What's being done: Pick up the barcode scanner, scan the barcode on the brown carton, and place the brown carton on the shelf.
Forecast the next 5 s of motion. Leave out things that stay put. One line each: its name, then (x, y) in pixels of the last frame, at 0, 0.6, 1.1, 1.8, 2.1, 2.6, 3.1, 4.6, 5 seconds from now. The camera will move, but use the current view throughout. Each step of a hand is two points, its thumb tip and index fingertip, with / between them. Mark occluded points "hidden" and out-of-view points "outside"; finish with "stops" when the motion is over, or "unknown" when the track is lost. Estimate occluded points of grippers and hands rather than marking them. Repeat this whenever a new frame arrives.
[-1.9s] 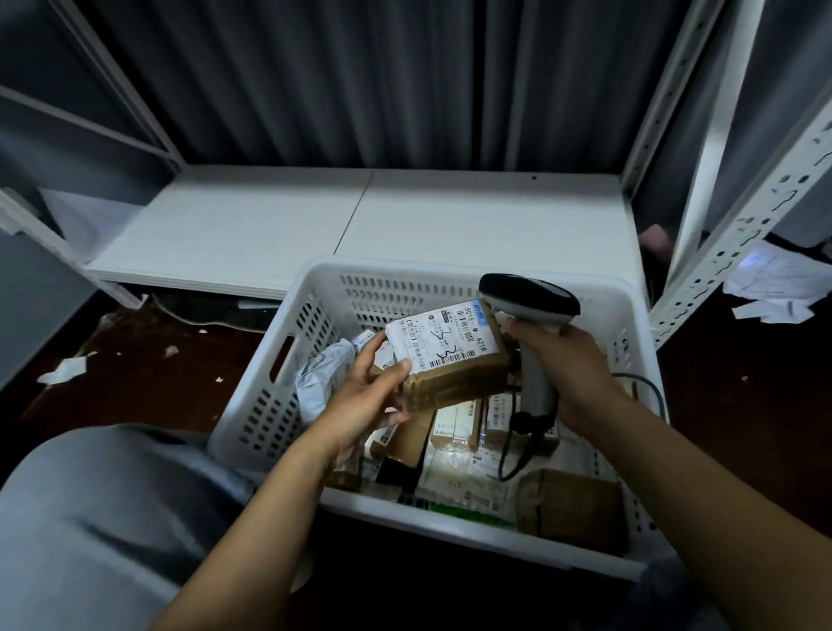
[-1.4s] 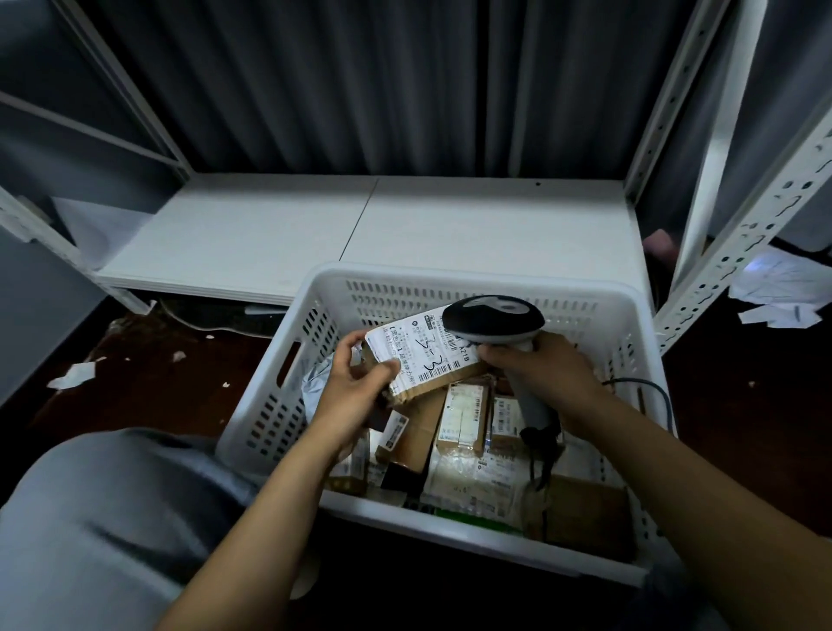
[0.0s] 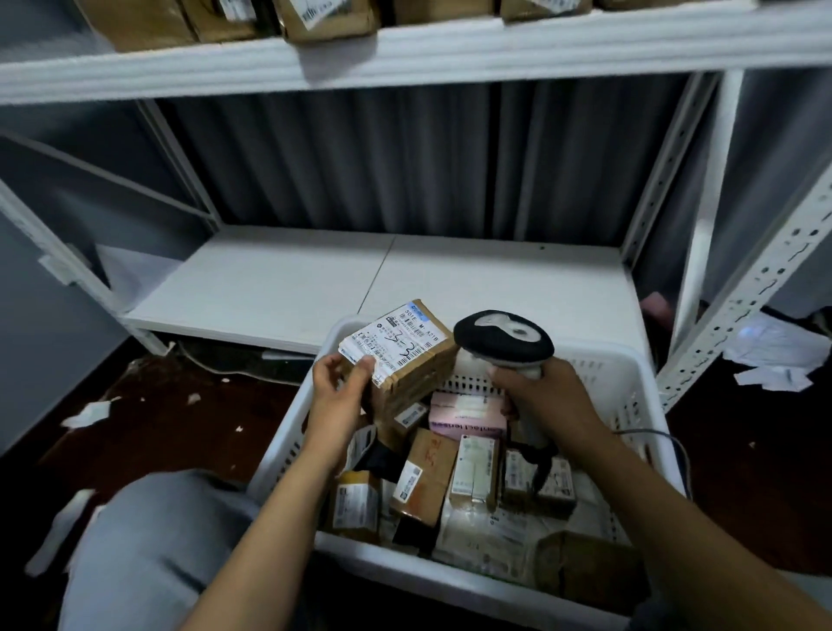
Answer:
black and gray barcode scanner: (512, 364) (380, 205) (216, 68) outside outside outside (304, 21) (614, 391) (596, 395)
small brown carton with white and blue label: (399, 355) (236, 239) (47, 98) outside outside outside outside hidden hidden
brown carton with red-printed tape: (538, 481) hidden hidden hidden hidden hidden hidden (560, 456) (559, 449)
left hand: (365, 355)/(347, 352) (208, 216)/(230, 218) (120, 134)/(50, 94) (110, 1)/outside (161, 27)/outside (198, 62)/(147, 3) (218, 74)/(177, 6) (525, 491)/(512, 439) (527, 485)/(510, 427)
right hand: (491, 370)/(492, 375) (341, 201)/(355, 200) (173, 73)/(199, 72) outside (215, 3)/(234, 3) (226, 11)/(239, 9) (279, 38)/(297, 44) (605, 404)/(622, 410) (590, 407)/(602, 414)

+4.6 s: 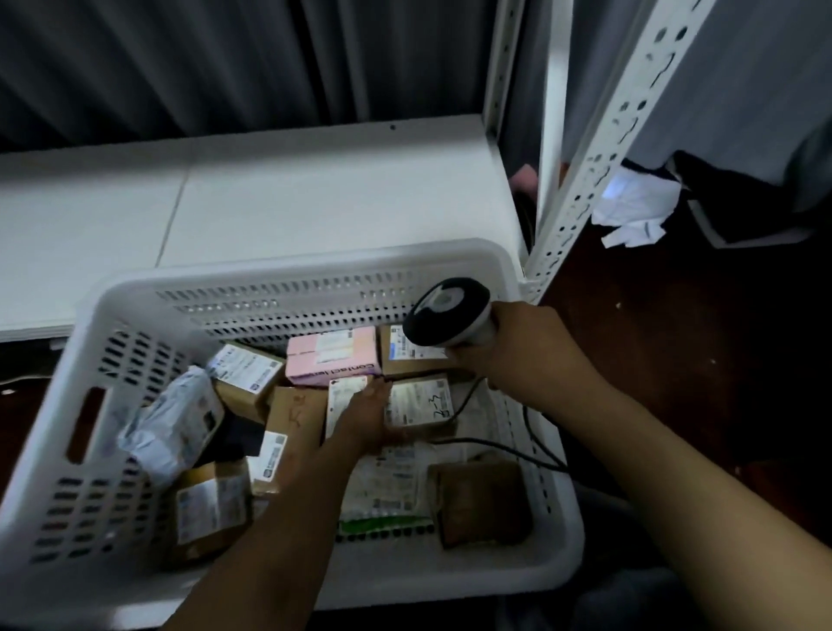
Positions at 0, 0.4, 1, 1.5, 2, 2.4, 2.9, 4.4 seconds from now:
black and gray barcode scanner: (458, 323) (438, 332) (416, 302) (356, 346) (333, 343) (346, 324) (344, 316) hidden
brown carton with red-printed tape: (419, 406) (412, 405) (329, 362) (239, 365) (223, 360) (222, 363) (228, 362) hidden
left hand: (405, 434)/(386, 379) (402, 432)/(377, 369) (334, 416)/(281, 345) (220, 345)/(212, 338) (215, 361)/(136, 341) (209, 369)/(140, 346) (213, 367)/(142, 340) unknown
right hand: (447, 344)/(471, 345) (429, 353)/(449, 354) (374, 305)/(385, 308) (318, 359)/(324, 343) (306, 357)/(326, 379) (320, 341)/(343, 367) (322, 332)/(341, 349) unknown

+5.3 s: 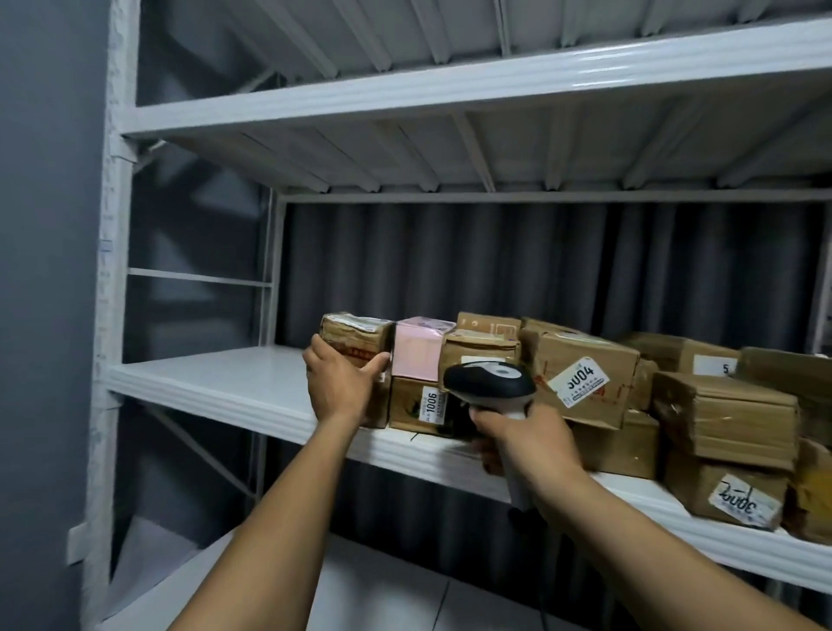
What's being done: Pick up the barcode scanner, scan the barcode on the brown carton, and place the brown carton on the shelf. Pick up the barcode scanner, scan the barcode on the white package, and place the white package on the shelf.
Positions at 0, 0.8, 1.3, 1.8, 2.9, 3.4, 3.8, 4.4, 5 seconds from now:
black and gray barcode scanner: (498, 403) (490, 413) (549, 446) outside outside outside outside outside outside
brown carton with red-printed tape: (356, 341) (369, 343) (374, 333) stops
left hand: (387, 352)/(317, 338) (398, 411)/(373, 355) (419, 420)/(390, 363) outside outside outside outside outside outside
right hand: (464, 410)/(478, 421) (469, 419)/(475, 424) (523, 451)/(529, 452) outside outside outside outside outside outside

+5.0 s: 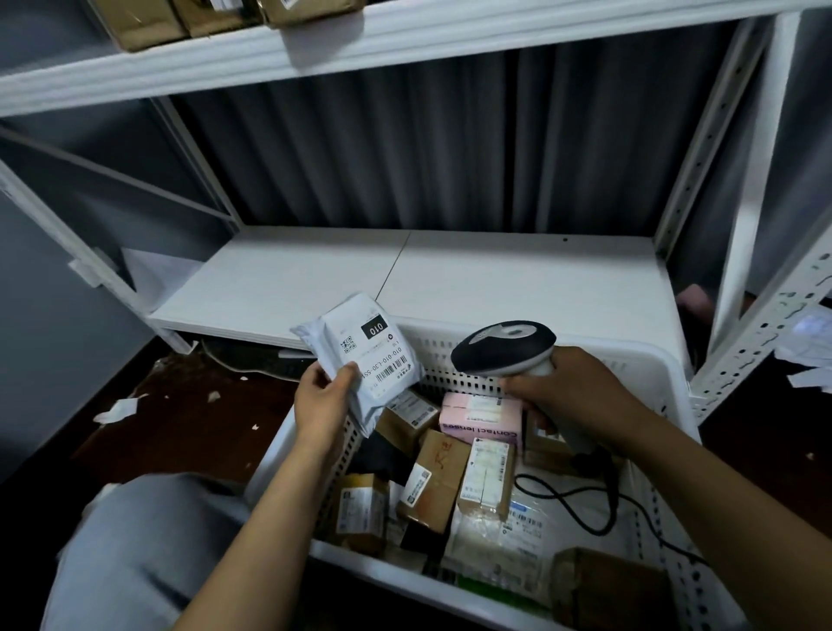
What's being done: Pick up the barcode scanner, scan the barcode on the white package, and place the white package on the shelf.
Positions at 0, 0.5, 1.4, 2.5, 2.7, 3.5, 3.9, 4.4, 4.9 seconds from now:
black and gray barcode scanner: (517, 364) (516, 360) (419, 229) outside outside outside outside outside outside
white plastic mailer package: (363, 355) (379, 352) (254, 197) outside outside outside outside outside outside
left hand: (355, 366)/(349, 360) (369, 363)/(361, 357) (308, 225)/(316, 216) outside outside outside outside outside outside
right hand: (501, 381)/(507, 381) (501, 375)/(511, 383) (378, 222)/(378, 225) outside outside outside outside outside outside

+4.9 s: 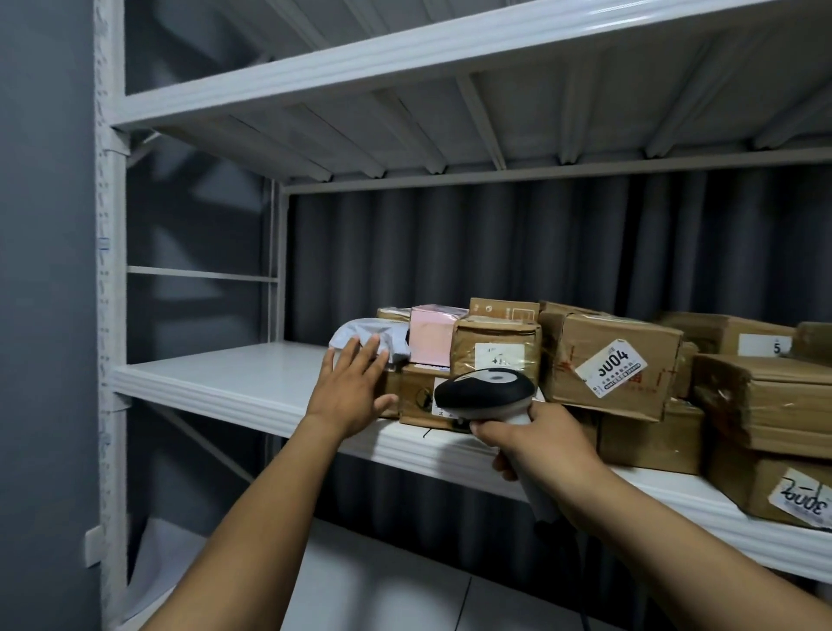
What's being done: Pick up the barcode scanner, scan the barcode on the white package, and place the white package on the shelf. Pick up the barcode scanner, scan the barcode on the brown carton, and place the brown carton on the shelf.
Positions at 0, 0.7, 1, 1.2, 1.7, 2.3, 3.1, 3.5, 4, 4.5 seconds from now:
black and gray barcode scanner: (497, 414) (730, 624) outside outside outside outside outside outside outside outside
left hand: (397, 389)/(385, 342) (478, 545)/(451, 475) outside outside unknown
right hand: (473, 423)/(483, 429) outside outside outside outside outside outside outside outside outside

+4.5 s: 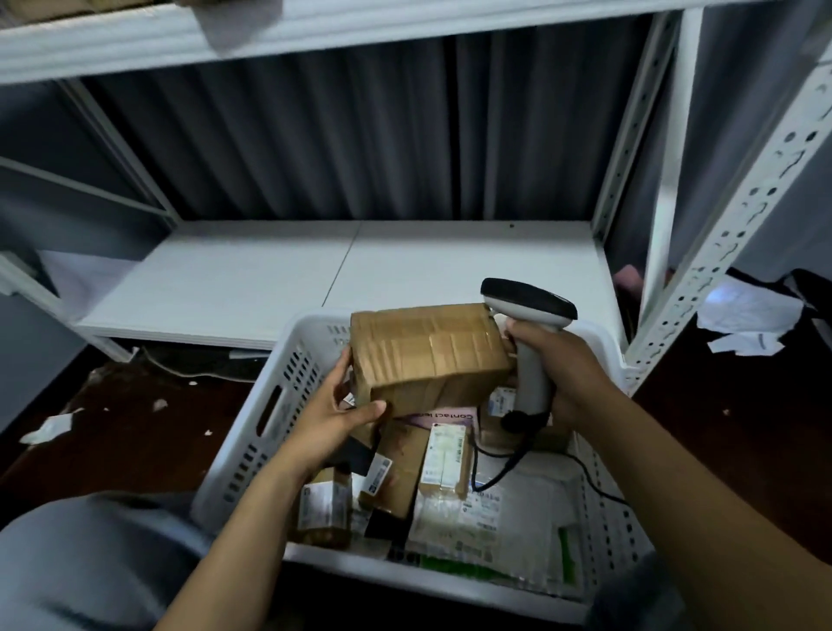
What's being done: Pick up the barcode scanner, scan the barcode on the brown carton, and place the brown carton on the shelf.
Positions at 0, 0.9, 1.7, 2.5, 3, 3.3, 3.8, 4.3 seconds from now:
black and gray barcode scanner: (529, 332) (539, 339) (489, 357) (497, 346) (522, 305) (544, 210) (355, 2) outside
larger taped brown carton: (430, 356) (446, 340) (367, 359) (362, 349) (400, 295) (389, 216) (150, 89) outside
left hand: (392, 397)/(356, 341) (396, 351)/(382, 343) (327, 350)/(331, 307) (320, 344)/(323, 301) (330, 282)/(317, 257) (295, 195)/(254, 153) outside outside
right hand: (498, 324)/(495, 331) (511, 330)/(514, 322) (483, 378)/(493, 369) (496, 377)/(507, 366) (492, 312)/(497, 299) (494, 201)/(502, 202) (281, 6)/(312, 28) outside

